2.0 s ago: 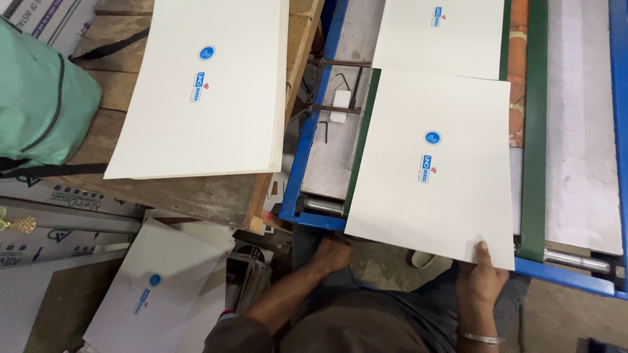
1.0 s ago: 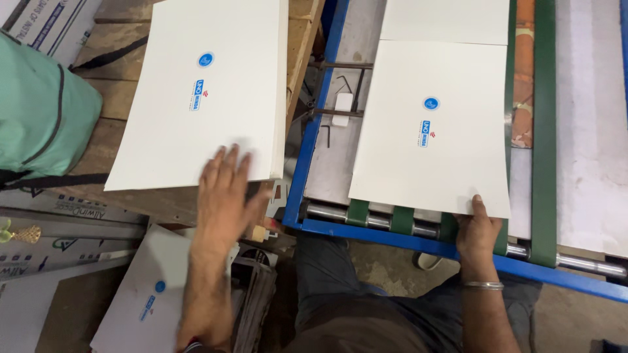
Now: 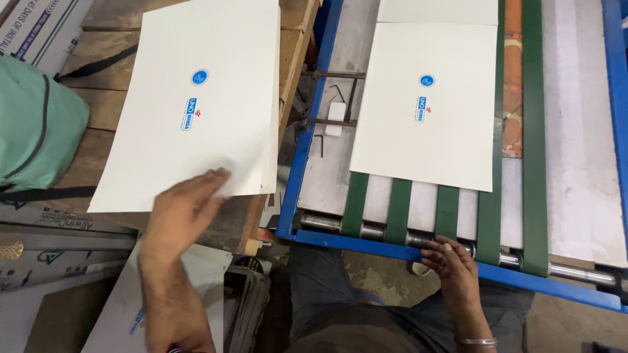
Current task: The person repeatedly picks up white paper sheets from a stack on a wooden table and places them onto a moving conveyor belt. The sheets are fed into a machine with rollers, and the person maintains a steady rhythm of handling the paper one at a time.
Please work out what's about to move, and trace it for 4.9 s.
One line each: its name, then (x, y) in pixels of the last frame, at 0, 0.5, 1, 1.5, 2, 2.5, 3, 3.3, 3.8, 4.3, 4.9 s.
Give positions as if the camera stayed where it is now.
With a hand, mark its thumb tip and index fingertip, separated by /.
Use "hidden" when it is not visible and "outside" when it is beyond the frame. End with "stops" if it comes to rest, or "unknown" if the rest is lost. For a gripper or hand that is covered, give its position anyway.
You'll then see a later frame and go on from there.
white sheet with blue logos: (193, 102) (194, 108) (243, 137) (374, 123) (427, 150) (417, 174) (412, 163) (413, 150) (411, 44) stops
left hand: (218, 195)/(221, 173) (224, 193)/(225, 178) (339, 236)/(326, 208) (269, 223)/(254, 193) (242, 189)/(234, 175) (251, 185)/(234, 168) (254, 188)/(235, 169) (252, 188)/(234, 169) (254, 188)/(233, 168) (246, 194)/(232, 170) (233, 187)/(233, 166)
right hand: (448, 246)/(438, 237) (438, 240)/(429, 234) (344, 233)/(330, 209) (452, 202)/(457, 190) (489, 228)/(495, 218) (474, 266)/(478, 260) (467, 248)/(466, 245) (466, 227)/(472, 223) (451, 230)/(443, 226) (437, 243)/(427, 236) (423, 232)/(414, 224)

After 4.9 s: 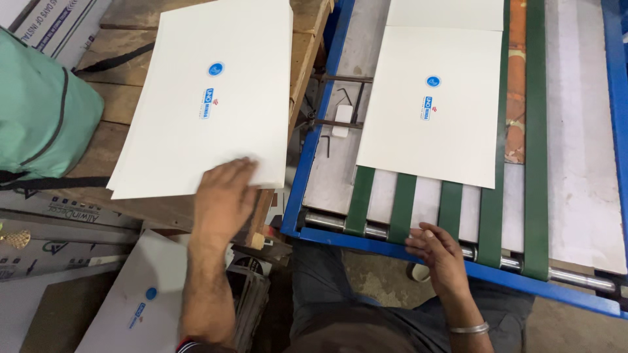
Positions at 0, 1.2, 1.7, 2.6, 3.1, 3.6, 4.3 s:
white sheet with blue logos: (211, 93) (440, 144) (422, 173) (414, 168) (419, 150) (428, 53) (428, 53)
left hand: (245, 179)/(245, 159) (258, 185)/(242, 164) (264, 183)/(243, 163) (264, 184)/(243, 164) (262, 185)/(245, 166) (254, 190)/(243, 171) (247, 186)/(238, 167)
right hand: (428, 232)/(419, 225) (489, 223)/(498, 214) (477, 264)/(483, 255) (468, 258)/(469, 255) (464, 233)/(463, 224) (451, 251)/(440, 244) (445, 251)/(437, 244)

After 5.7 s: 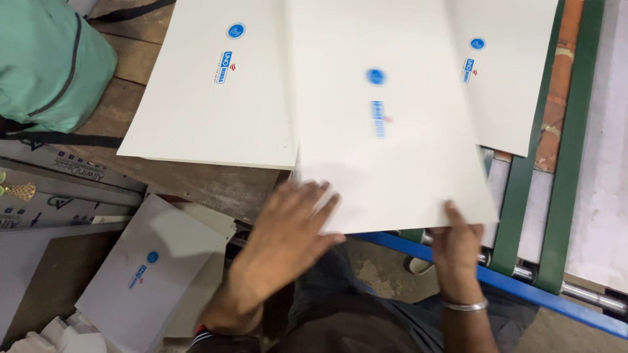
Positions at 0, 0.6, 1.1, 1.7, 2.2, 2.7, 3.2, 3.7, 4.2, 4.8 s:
white sheet with blue logos: (381, 106) (472, 160) (449, 189) (462, 168) (469, 148) (513, 6) stops
left hand: (342, 234)/(331, 193) (273, 169)/(270, 146) (284, 160)/(271, 141) (287, 161)/(272, 141) (287, 162)/(272, 141) (287, 160)/(272, 140) (281, 160)/(270, 141) (281, 164)/(269, 144) stops
right hand: (448, 202)/(452, 190) (501, 254)/(510, 243) (474, 289)/(476, 284) (479, 265)/(483, 259) (485, 237)/(487, 231) (467, 251)/(458, 242) (464, 254)/(457, 246) stops

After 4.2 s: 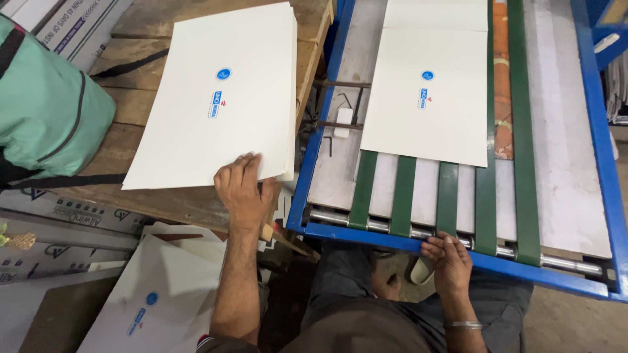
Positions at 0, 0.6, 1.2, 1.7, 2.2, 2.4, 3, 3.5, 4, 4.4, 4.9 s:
white sheet with blue logos: (218, 95) (218, 95) (218, 94) (221, 92) (311, 113) (380, 107) (420, 130) (418, 111) (440, 53) stops
white sheet with blue logos: hidden hidden hidden hidden (236, 67) (236, 67) (236, 67) (236, 67) (236, 67) (236, 85) (220, 98)
left hand: (271, 172)/(258, 157) (274, 172)/(258, 156) (268, 170)/(251, 156) (241, 166)/(242, 152) (376, 240)/(369, 206) (333, 228)/(320, 190) (267, 180)/(262, 164) (265, 182)/(262, 166) (266, 181)/(261, 165) (271, 180)/(262, 164) (271, 176)/(261, 164)
right hand: (449, 238)/(440, 234) (449, 237)/(440, 233) (618, 266)/(618, 209) (413, 201)/(400, 190) (395, 190)/(390, 180) (450, 190)/(455, 182) (471, 216)/(482, 216) (473, 191)/(481, 190) (459, 200)/(452, 196) (449, 233)/(444, 227) (447, 236)/(443, 228)

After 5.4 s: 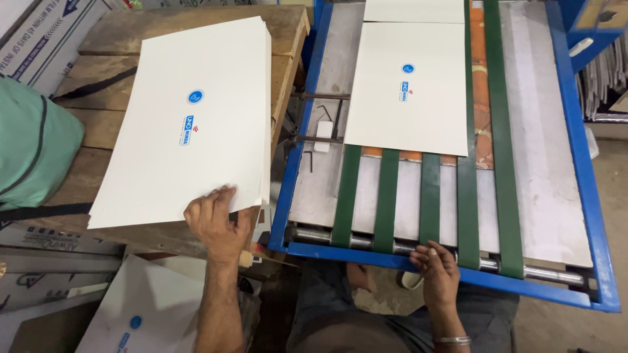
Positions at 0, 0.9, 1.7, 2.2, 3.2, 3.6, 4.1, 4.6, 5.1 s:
white sheet with blue logos: (190, 120) (190, 120) (192, 129) (282, 127) (380, 121) (371, 58) stops
white sheet with blue logos: hidden hidden hidden (179, 126) (191, 128) (192, 130) (195, 130) (195, 131) (217, 130)
left hand: (250, 204)/(232, 191) (243, 206)/(228, 195) (229, 210)/(226, 195) (347, 257)/(338, 226) (244, 212)/(239, 196) (251, 219)/(240, 199) (260, 209)/(241, 197) (255, 213)/(239, 199) (264, 216)/(266, 204)
right hand: (433, 252)/(429, 243) (428, 249)/(424, 242) (420, 240)/(413, 235) (378, 199)/(379, 191) (446, 184)/(453, 181) (439, 213)/(433, 210) (431, 243)/(423, 239) (428, 247)/(420, 242) (346, 230)/(334, 218)

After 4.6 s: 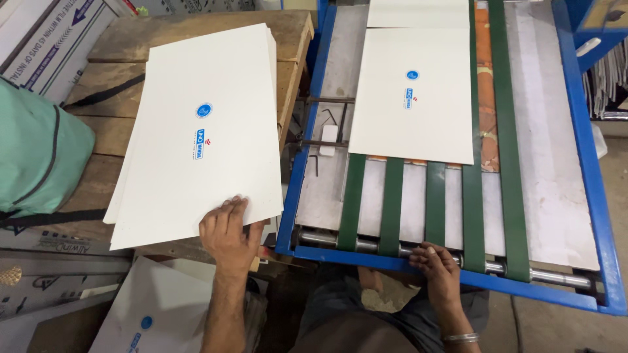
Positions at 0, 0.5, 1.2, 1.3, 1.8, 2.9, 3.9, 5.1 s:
white sheet with blue logos: (202, 133) (220, 135) (408, 137) (419, 143) (399, 176) (393, 142) (384, 102) (384, 102)
white sheet with blue logos: hidden (128, 162) (128, 162) (196, 128) (195, 131) (195, 128) (197, 132) (304, 146)
left hand: (260, 215)/(244, 200) (269, 218)/(271, 205) (248, 210)/(240, 189) (249, 209)/(242, 190) (255, 206)/(237, 189) (259, 208)/(238, 191) (251, 215)/(240, 194) (318, 261)/(304, 226)
right hand: (431, 249)/(423, 244) (350, 232)/(338, 220) (472, 205)/(478, 195) (478, 210)/(484, 202) (459, 256)/(464, 252) (442, 224)/(434, 223) (423, 236)/(411, 232) (395, 211)/(397, 202)

